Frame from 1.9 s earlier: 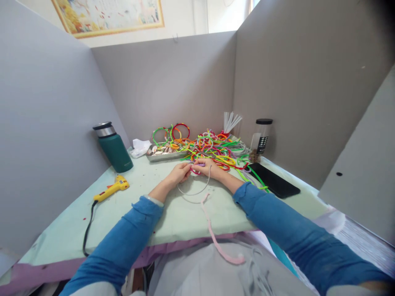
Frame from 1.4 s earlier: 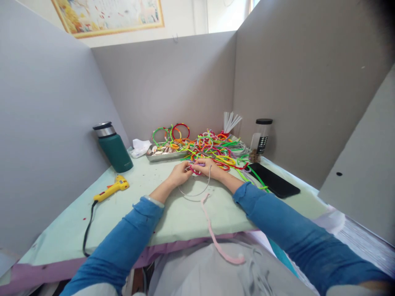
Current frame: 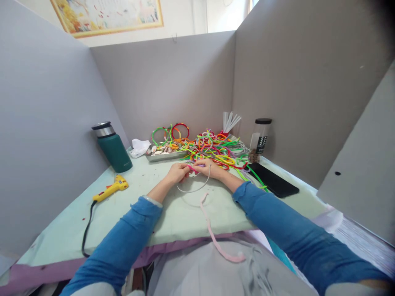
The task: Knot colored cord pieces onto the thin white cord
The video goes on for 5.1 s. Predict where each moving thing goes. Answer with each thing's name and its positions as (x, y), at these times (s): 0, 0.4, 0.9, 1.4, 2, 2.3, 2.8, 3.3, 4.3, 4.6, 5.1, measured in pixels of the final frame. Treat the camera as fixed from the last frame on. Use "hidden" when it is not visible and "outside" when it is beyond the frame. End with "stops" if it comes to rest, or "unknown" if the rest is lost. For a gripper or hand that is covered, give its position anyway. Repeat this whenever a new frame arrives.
bright pink cord piece: (194, 167) (196, 166) (196, 165) (193, 159) (190, 162) stops

